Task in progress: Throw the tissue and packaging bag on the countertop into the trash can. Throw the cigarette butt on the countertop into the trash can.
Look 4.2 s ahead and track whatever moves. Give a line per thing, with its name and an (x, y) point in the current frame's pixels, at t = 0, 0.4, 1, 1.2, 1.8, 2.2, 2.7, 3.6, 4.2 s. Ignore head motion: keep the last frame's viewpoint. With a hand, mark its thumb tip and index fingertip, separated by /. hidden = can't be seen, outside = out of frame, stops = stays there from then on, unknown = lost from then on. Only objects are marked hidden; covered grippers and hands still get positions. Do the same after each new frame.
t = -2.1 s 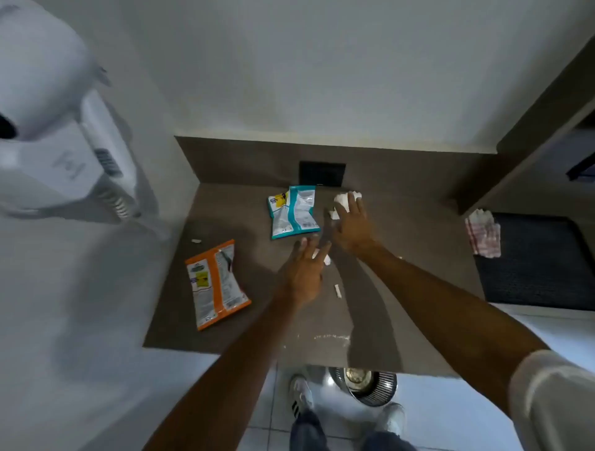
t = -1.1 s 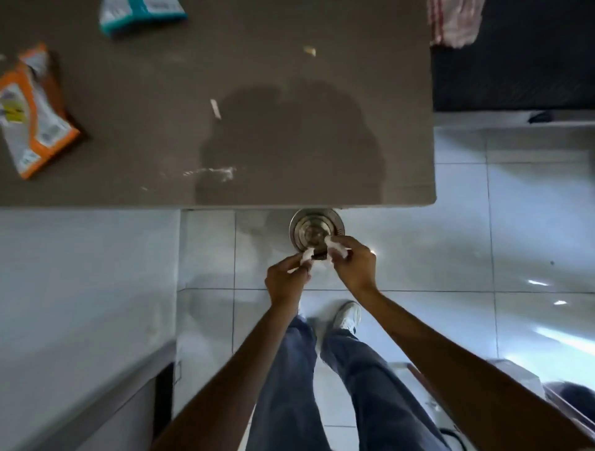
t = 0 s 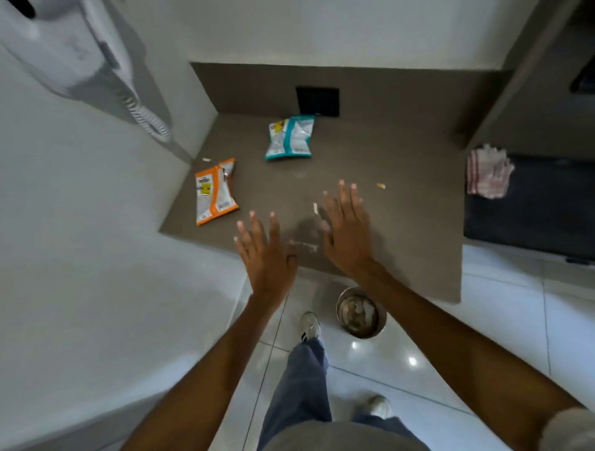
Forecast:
orange and white snack bag: (215, 192) (215, 192) (254, 178) (288, 239) (351, 296) (363, 303) (361, 307) (356, 315) (356, 315)
teal and white snack bag: (290, 138) (290, 138) (281, 184) (306, 248) (368, 300) (373, 308) (371, 312) (369, 317) (369, 317)
left hand: (290, 248)/(271, 218) (242, 191)/(210, 176) (271, 206)/(274, 194) (302, 279)/(297, 254) (359, 310)/(362, 311) (353, 307)/(354, 305) (340, 285)/(321, 255) (241, 171)/(242, 162) (209, 167)/(210, 153)
right hand: (328, 223)/(329, 194) (271, 165)/(278, 155) (278, 202)/(288, 178) (305, 285)/(301, 254) (360, 312)/(358, 306) (361, 308)/(365, 308) (360, 297)/(359, 263) (337, 203)/(328, 196) (315, 194)/(306, 189)

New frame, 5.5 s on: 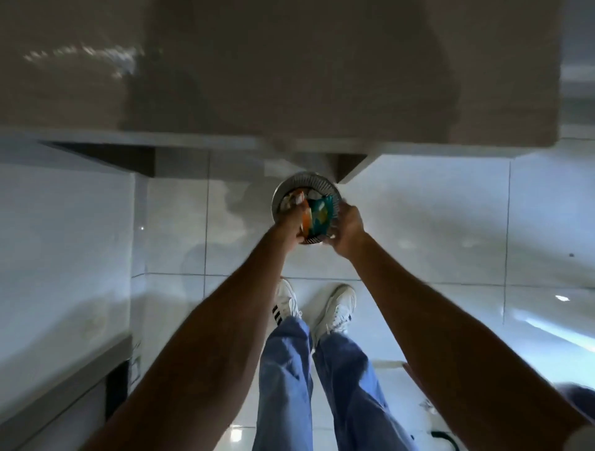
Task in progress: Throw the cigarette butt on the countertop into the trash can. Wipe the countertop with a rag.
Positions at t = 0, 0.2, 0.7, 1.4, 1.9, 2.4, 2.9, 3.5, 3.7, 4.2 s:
red and white checked rag: outside outside outside outside outside (450, 46) (450, 46) (417, 9) outside outside
round metal trash can: (308, 208) (308, 208) (308, 208) (308, 208) (308, 208) (308, 208) (305, 211) (227, 224) (192, 213) (129, 217)
left hand: (310, 205)/(308, 213) (309, 234)/(307, 226) outside outside outside (283, 306)/(260, 264) (295, 215)/(287, 209) (209, 274)/(191, 233) (181, 227)/(170, 207) (110, 244)/(103, 191)
right hand: (337, 204)/(320, 206) (324, 220)/(322, 219) outside outside (423, 22)/outside (321, 311)/(328, 257) (326, 221)/(337, 210) outside outside outside

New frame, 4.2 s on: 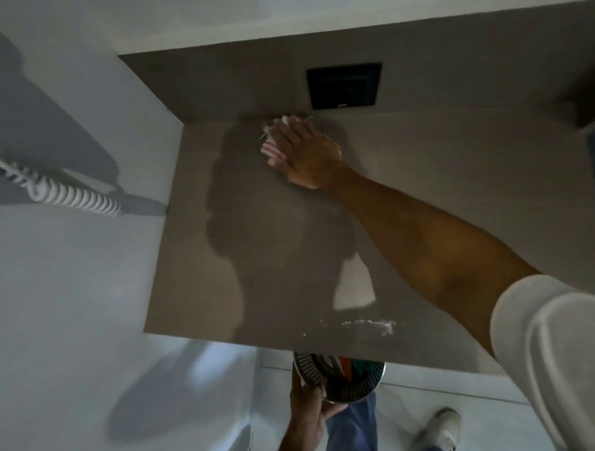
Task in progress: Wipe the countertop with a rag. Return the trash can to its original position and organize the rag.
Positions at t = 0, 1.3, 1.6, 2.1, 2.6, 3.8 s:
red and white checked rag: (284, 139) (350, 275) (307, 291) (311, 354) (477, 253) (538, 237)
round metal trash can: (338, 375) (319, 405) (311, 383) (341, 413) (423, 438) (424, 339)
left hand: (325, 390)/(316, 351) outside/(305, 400) (314, 431)/(290, 391) outside/(314, 424) outside/(385, 441) (405, 358)/(394, 334)
right hand: (273, 159)/(274, 129) (303, 340)/(345, 279) (295, 363)/(285, 310) (343, 426)/(307, 402) (569, 329)/(561, 315) (445, 364)/(457, 350)

